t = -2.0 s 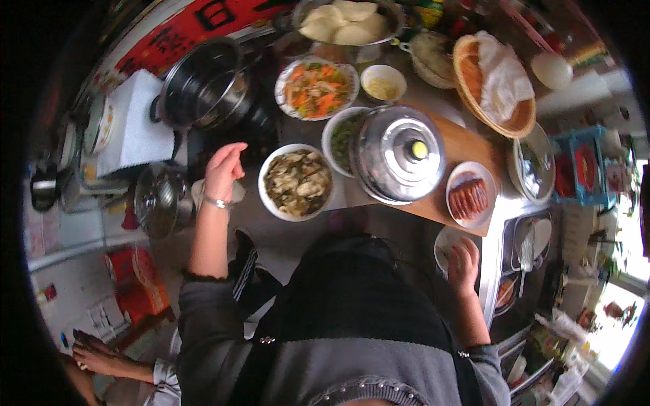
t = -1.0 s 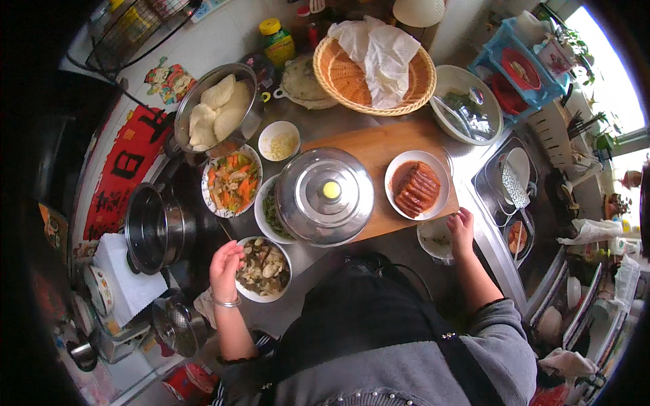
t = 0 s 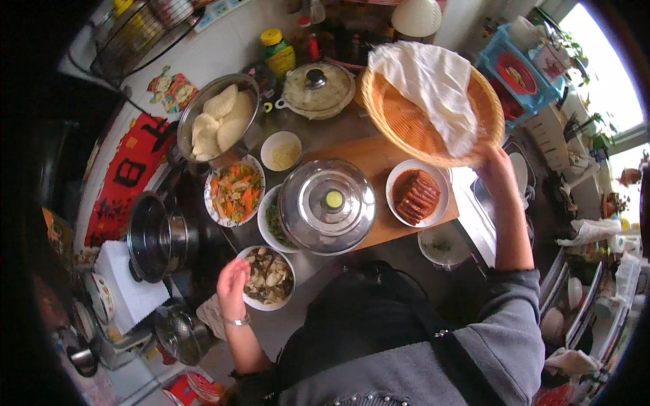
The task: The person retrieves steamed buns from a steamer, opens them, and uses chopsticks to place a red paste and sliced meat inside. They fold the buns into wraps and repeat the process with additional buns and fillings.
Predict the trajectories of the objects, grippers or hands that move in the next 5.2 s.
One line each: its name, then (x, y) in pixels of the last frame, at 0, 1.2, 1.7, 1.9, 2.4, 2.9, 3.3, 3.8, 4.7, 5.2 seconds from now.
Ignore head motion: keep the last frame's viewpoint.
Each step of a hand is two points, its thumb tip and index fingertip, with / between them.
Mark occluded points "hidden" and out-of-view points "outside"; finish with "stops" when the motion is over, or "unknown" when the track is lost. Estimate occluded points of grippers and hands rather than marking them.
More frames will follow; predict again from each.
wicker basket: (433, 105) (312, 208) (423, 118) (465, 95) (465, 86) stops
white cloth basket liner: (432, 89) (309, 212) (422, 120) (465, 93) (461, 83) stops
steel steamer pot with black handles: (219, 120) (219, 120) (219, 120) (219, 120) (219, 120) (220, 119) (243, 119) (307, 193) (312, 208) (316, 224)
pile of steamed buns on steamer cloth: (220, 122) (220, 122) (220, 122) (220, 122) (220, 122) (220, 122) (246, 122) (299, 191) (296, 211) (302, 222)
left hand: (241, 270)/(238, 258) (328, 265)/(347, 228) (241, 220)/(242, 206) (246, 237)/(249, 228) (221, 176)/(225, 176) (220, 151)/(226, 149) (233, 169)/(242, 162) (293, 253)/(278, 225) (295, 274)/(278, 244) (294, 288)/(278, 260)
right hand: (481, 147)/(474, 143) (391, 215)/(386, 202) (449, 170)/(457, 150) (483, 130)/(483, 123) (493, 125)/(485, 126) (498, 182)/(507, 171) (431, 189)/(430, 173) (319, 159)/(322, 130) (333, 219)/(341, 184) (324, 223)/(340, 178)

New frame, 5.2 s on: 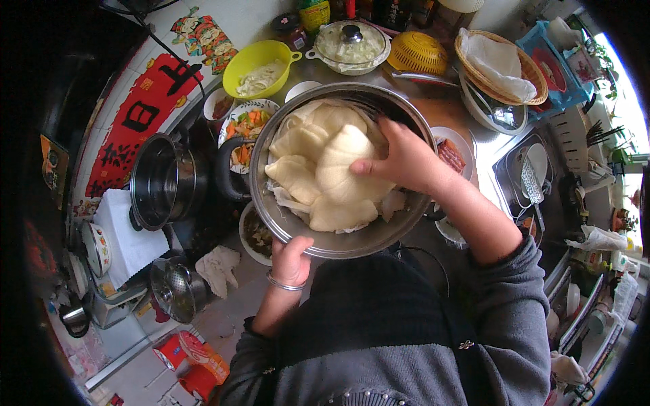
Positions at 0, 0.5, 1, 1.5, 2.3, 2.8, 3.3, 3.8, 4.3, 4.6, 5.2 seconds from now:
steel steamer pot with black handles: (343, 171) (340, 174) (344, 180) (341, 182) (344, 193) (341, 192) (323, 178) (295, 164) (251, 162) (254, 151) (257, 83)
perforated metal steamer plate: hidden (354, 145) (360, 124) (353, 142) (365, 146) (352, 153) (338, 93) (441, 38) (403, 118) (420, 106) (444, 114)
folded fan-shaped steamed bun: hidden hidden hidden hidden hidden hidden hidden hidden (230, 137) (237, 129) (236, 82)
folded fan-shaped steamed bun: hidden hidden hidden hidden hidden hidden hidden (289, 204) (252, 203) (262, 174) (260, 97)
pile of steamed buns on steamer cloth: (330, 165) (308, 183) (333, 183) (320, 198) (333, 201) (328, 216) (321, 187) (289, 162) (264, 152) (271, 139) (271, 77)
left hand: (308, 241)/(293, 210) (308, 245)/(300, 215) (313, 248)/(302, 215) (307, 251)/(300, 221) (306, 261)/(305, 235) (312, 260)/(312, 237) (302, 237)/(303, 209) (271, 231)/(276, 214) (237, 235)/(245, 214) (245, 215)/(254, 201) (253, 119)/(260, 118)
right hand: (354, 168)/(374, 127) (335, 204)/(340, 174) (351, 170)/(348, 150) (349, 195)/(342, 175) (362, 201)/(356, 199) (311, 163)/(306, 169) (332, 178)/(326, 167) (448, 47)/(438, 29) (405, 119)/(409, 117) (425, 105)/(427, 105) (445, 123)/(449, 118)

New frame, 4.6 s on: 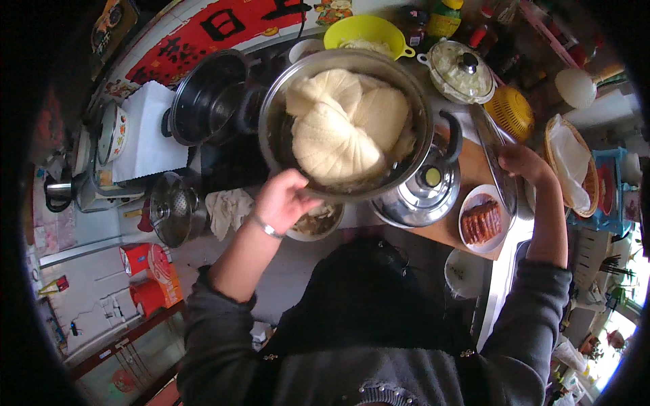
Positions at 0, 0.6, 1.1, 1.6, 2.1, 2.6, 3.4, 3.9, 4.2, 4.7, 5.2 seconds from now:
steel steamer pot with black handles: (345, 125) (365, 57) (364, 53) (355, 48) (361, 67) (440, 117) (381, 78) (390, 110) (409, 112) (398, 128) (396, 135)
perforated metal steamer plate: (495, 162) (512, 182) (505, 182) (489, 164) (491, 177) (533, 209) (464, 160) (494, 161) stops
folded fan-shaped steamed bun: (331, 90) (344, 44) (342, 40) (338, 37) (345, 50) (434, 88) (368, 58) (366, 82) (389, 75) (375, 87) (352, 135)
folded fan-shaped steamed bun: (333, 147) (359, 70) (363, 75) (347, 64) (349, 92) (415, 134) (353, 104) (368, 138) (385, 142) (395, 167) (426, 138)
pile of steamed buns on steamer cloth: (366, 122) (380, 58) (374, 54) (368, 48) (376, 67) (452, 122) (394, 78) (409, 110) (428, 114) (421, 125) (398, 166)
left hand: (297, 180)/(310, 168) (343, 88)/(348, 90) (345, 85)/(343, 86) (327, 77)/(328, 75) (314, 105)/(315, 102) (372, 128)/(372, 116) (314, 121)/(314, 115) (328, 151)/(319, 141) (347, 156)/(324, 128) (369, 181)/(388, 146) (427, 134)/(440, 100)
right hand: (500, 165)/(502, 165) (509, 191)/(513, 187) (506, 192)/(508, 191) (490, 172)/(494, 170) (492, 186)/(495, 184) (531, 223)/(528, 225) (462, 162)/(467, 164) (488, 166)/(459, 133) (450, 169)/(441, 144) (442, 188)/(455, 148) (441, 196)/(439, 163)

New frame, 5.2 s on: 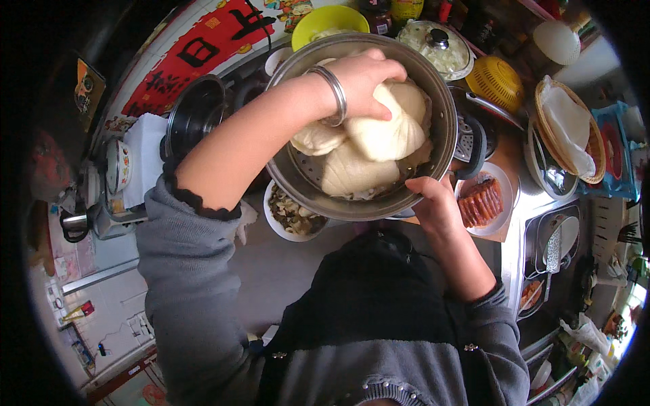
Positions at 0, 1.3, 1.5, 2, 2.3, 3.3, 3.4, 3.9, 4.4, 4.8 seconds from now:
steel steamer pot with black handles: (361, 127) (374, 126) (373, 115) (375, 112) (362, 123) (343, 47) (337, 41) (351, 26) (406, 12) (409, 17)
folded fan-shaped steamed bun: (317, 135) (352, 83) (349, 73) (352, 73) (348, 75) (208, 120) (214, 147) (274, 165) (359, 83) (344, 74)
folded fan-shaped steamed bun: (386, 124) (405, 108) (404, 96) (403, 95) (382, 112) (364, 45) (354, 39) (370, 24) (429, 18) (430, 23)
pile of steamed buns on steamer cloth: (368, 157) (380, 151) (380, 141) (379, 136) (365, 147) (332, 57) (326, 50) (340, 33) (390, 13) (394, 18)
left hand: (385, 120)/(395, 82) (347, 113)/(345, 97) (335, 122)/(327, 125) (306, 139)/(303, 137) (364, 91)/(347, 71) (199, 131)/(189, 115) (206, 158)/(195, 143) (263, 166)/(259, 148) (361, 78)/(361, 72) (347, 73)/(349, 72)
right hand: (415, 182)/(413, 147) (423, 184)/(427, 146) (416, 176)/(433, 137) (414, 173)/(434, 132) (401, 181)/(425, 135) (397, 72)/(399, 65) (387, 59)/(389, 55) (414, 50)/(406, 46) (490, 65)/(474, 58) (491, 72)/(471, 60)

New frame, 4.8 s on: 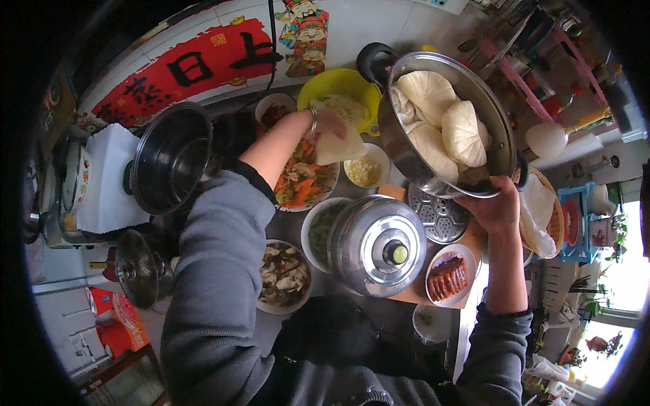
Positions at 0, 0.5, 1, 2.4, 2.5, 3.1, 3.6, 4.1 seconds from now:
steel steamer pot with black handles: (449, 124) (364, 105) (332, 97) (300, 144) stops
folded fan-shaped steamed bun: (338, 140) (306, 217) (262, 260) (250, 241) (245, 241) (278, 243) (379, 280) (436, 331)
folded fan-shaped steamed bun: (463, 133) (381, 105) (347, 94) (315, 139) stops
pile of steamed buns on steamer cloth: (437, 122) (355, 112) (324, 102) (296, 146) stops
left hand: (343, 140)/(342, 138) (300, 216)/(307, 197) (245, 262)/(248, 235) (234, 243)/(240, 219) (230, 244)/(236, 221) (271, 253)/(267, 231) (381, 312)/(376, 261) (431, 292)/(441, 300)
right hand: (493, 181)/(474, 162) (414, 134)/(406, 130) (377, 112)/(380, 107) (379, 130)/(375, 140) (370, 134)/(368, 146) (309, 256)/(323, 215) (386, 293)/(392, 265) (462, 344)/(459, 331)

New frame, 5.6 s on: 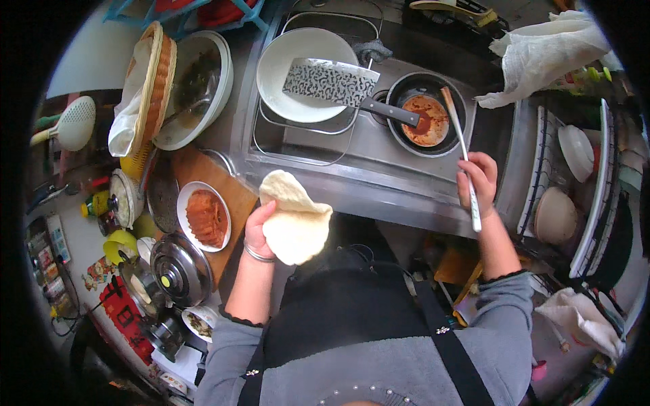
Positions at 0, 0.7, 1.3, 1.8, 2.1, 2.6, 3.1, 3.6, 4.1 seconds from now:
folded fan-shaped steamed bun: (295, 217) (298, 202) (263, 209) (235, 273) (233, 268) (308, 213) (485, 198) (488, 191) (495, 190)
pair of white chopsticks: (462, 157) (379, 217) (309, 284) (237, 184) (226, 176) (225, 186) stops
small bowl with red paste: (425, 121) (425, 121) (425, 121) (425, 121) (425, 121) (425, 121) (421, 121) (425, 126) (455, 131)
left hand: (269, 203)/(294, 193) (260, 173)/(295, 171) (227, 193)/(253, 181) (202, 263)/(218, 246) (204, 265)/(219, 246) (268, 194)/(303, 181) (399, 130)/(392, 124) (403, 130)/(397, 124) (438, 147)/(437, 132)
right hand: (460, 168)/(459, 161) (406, 197)/(386, 202) (343, 294)/(324, 293) (261, 192)/(244, 190) (245, 184)/(242, 178) (340, 208)/(302, 192) (520, 199)/(494, 176) (520, 189)/(494, 172) (527, 189)/(502, 172)

